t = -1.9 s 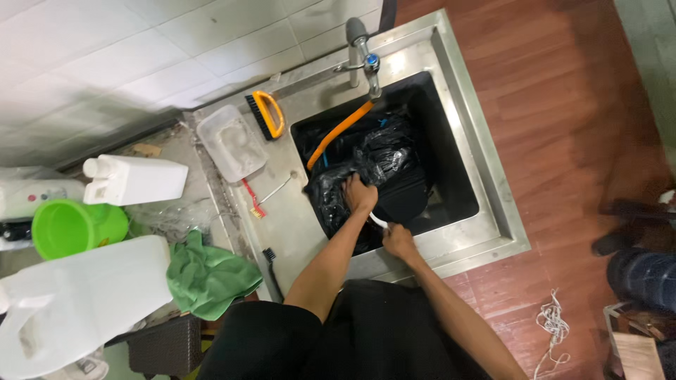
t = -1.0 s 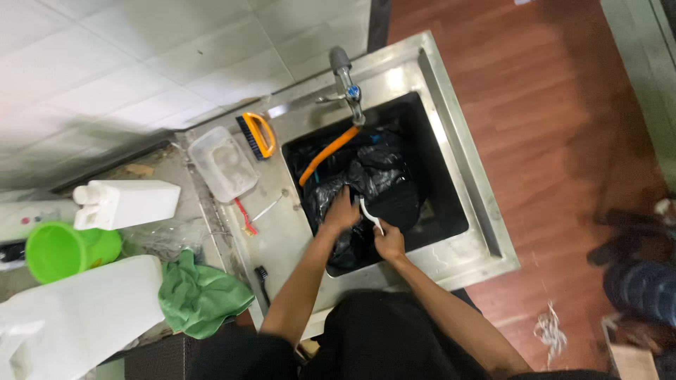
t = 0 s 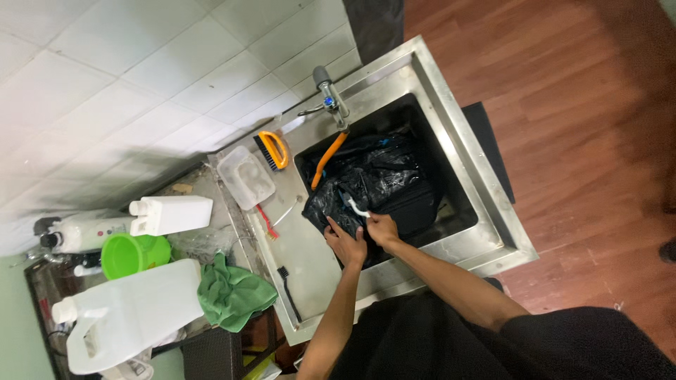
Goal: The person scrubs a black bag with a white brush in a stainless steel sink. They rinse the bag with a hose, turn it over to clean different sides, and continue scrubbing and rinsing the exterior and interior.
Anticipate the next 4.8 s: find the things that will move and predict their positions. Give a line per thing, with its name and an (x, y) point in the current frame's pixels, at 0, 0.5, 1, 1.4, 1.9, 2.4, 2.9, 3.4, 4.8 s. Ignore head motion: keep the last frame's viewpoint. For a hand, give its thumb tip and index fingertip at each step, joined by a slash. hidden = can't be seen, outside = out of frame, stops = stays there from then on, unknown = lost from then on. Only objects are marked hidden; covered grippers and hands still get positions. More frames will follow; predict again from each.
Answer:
black bag with blue trim: (370, 192) (378, 205) (372, 215) (374, 222) (369, 221) (371, 222) (372, 221) (364, 223) (368, 209)
white scrub brush: (359, 211) (384, 208) (363, 216) (367, 226) (355, 239) (387, 249) (403, 247) (374, 252) (446, 218)
left hand: (360, 227)/(327, 217) (337, 220)/(329, 224) (330, 239)/(323, 245) (326, 245)/(330, 243) (323, 250)/(324, 247) (334, 241)/(332, 242) (350, 241)/(342, 237) (335, 258)/(323, 260) (374, 261)/(369, 257)
right hand: (367, 217)/(365, 214) (389, 217)/(389, 215) (364, 220)/(362, 220) (366, 229)/(364, 230) (363, 246)/(364, 248) (396, 255)/(399, 255) (420, 260)/(423, 258) (393, 259)/(396, 256) (466, 231)/(464, 223)

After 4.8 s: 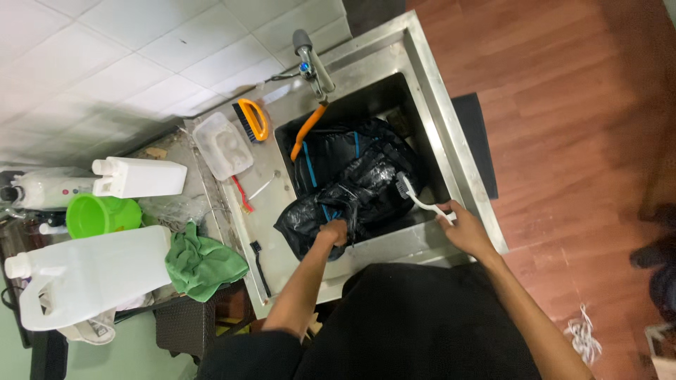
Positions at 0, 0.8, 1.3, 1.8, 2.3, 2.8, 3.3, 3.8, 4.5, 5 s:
white scrub brush: (420, 202) (389, 181) (400, 177) (385, 176) (395, 182) (400, 182) (404, 185) (397, 187) (396, 186) (392, 175)
orange hose: (305, 129) (305, 129) (309, 140) (312, 182) (324, 171) (331, 165) (328, 165) (323, 166) (320, 164) (333, 152)
chrome faucet lever: (282, 77) (310, 90) stops
left hand: (350, 239)/(347, 235) (323, 114)/(317, 89) (302, 161)/(302, 158) (316, 191)/(316, 187) (337, 181)/(337, 182) (346, 168)/(342, 166) (343, 170)/(340, 167) (337, 169)/(333, 167) (331, 167)/(329, 164) (346, 161)/(342, 156)
right hand: (438, 216)/(438, 208) (409, 191)/(407, 183) (416, 193)/(417, 186) (393, 191)/(395, 182) (405, 196)/(404, 187) (409, 196)/(408, 187) (407, 187)/(400, 194) (406, 195)/(401, 201) (405, 195)/(403, 199) (415, 188)/(405, 175)

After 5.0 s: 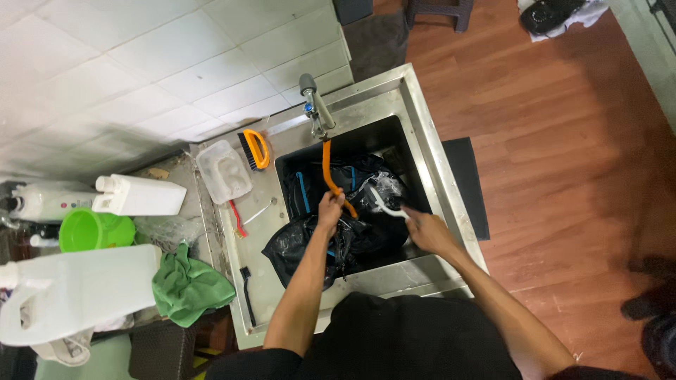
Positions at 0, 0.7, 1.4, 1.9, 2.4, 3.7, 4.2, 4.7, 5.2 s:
black bag with blue trim: (340, 214) (340, 214) (334, 223) (327, 227) (325, 229) (341, 224) stops
white scrub brush: (387, 208) (406, 206) (238, 182) (241, 172) (251, 190) (334, 256) (343, 245) (344, 251) (323, 259)
orange hose: (331, 183) (333, 153) stops
chrome faucet lever: (314, 123) (295, 111) (289, 110) stops
left hand: (343, 192)/(339, 187) (288, 100)/(291, 104) (313, 283)/(319, 273) (309, 299)/(310, 275) (301, 276)/(299, 277) (298, 269)/(308, 266) (303, 272)/(314, 269) (301, 281)/(310, 275) (308, 281)/(321, 285)
right hand: (408, 222)/(400, 209) (424, 222)/(418, 207) (259, 198)/(252, 183) (251, 178)/(257, 174) (270, 199)/(268, 188) (339, 267)/(346, 267) (345, 250)/(352, 258) (348, 266)/(353, 268) (331, 275)/(331, 260)

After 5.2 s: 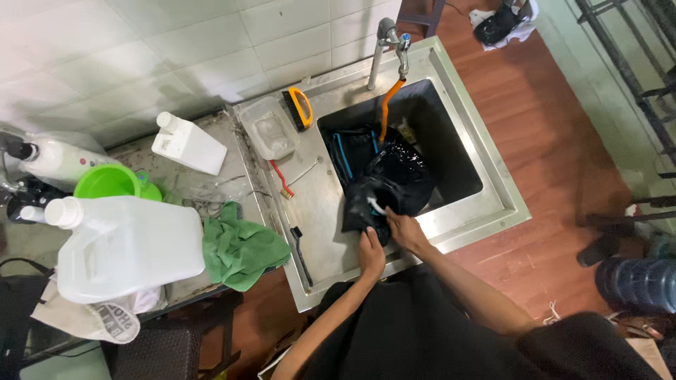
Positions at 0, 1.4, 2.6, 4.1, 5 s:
white scrub brush: (379, 209) (394, 193) (397, 202) (405, 229) (396, 229)
right hand: (391, 221)/(385, 210) (399, 203)/(396, 198) (409, 214)/(398, 203) (430, 235)/(430, 238) (402, 227)/(402, 227)

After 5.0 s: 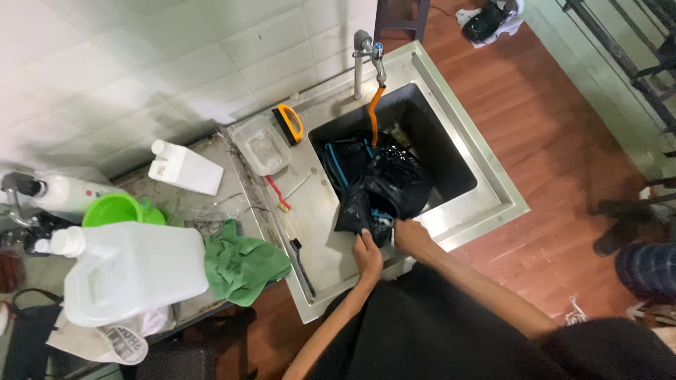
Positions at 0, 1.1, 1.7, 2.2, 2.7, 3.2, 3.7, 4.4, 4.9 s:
white scrub brush: (394, 232) (383, 214) (365, 221) (375, 204) (370, 201) (414, 207) (379, 222) (418, 168) (396, 188)
left hand: (362, 231)/(371, 241) (357, 227)/(364, 230) (345, 229)/(353, 234) (357, 232)/(363, 252) (357, 224)/(351, 229) (327, 233)/(322, 239) (376, 210)/(341, 219) (350, 223)/(340, 227) (355, 229)/(347, 235)
right hand: (399, 231)/(400, 230) (387, 218)/(386, 216) (385, 228)/(378, 223) (378, 205)/(374, 204) (372, 200)/(370, 202) (428, 216)/(421, 211) (395, 221)/(390, 223) (430, 167)/(439, 172) (404, 194)/(408, 203)

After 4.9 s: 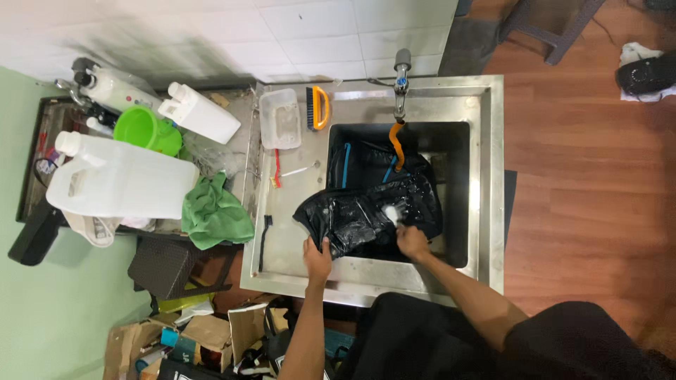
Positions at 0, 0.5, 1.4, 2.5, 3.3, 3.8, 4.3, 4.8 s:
white scrub brush: (395, 218) (409, 213) (411, 197) (415, 218) (391, 219) (369, 225) (380, 220) (420, 212)
left hand: (324, 237)/(317, 237) (324, 236)/(310, 231) (323, 231)/(310, 228) (322, 232)/(308, 231) (324, 230)/(310, 229) (323, 232)/(309, 232) (319, 237)/(315, 230) (311, 234)/(309, 228)
right hand: (397, 229)/(399, 239) (418, 221)/(419, 227) (415, 212)/(415, 223) (423, 225)/(428, 236) (403, 232)/(402, 232) (383, 240)/(382, 238) (393, 237)/(392, 230) (424, 222)/(429, 227)

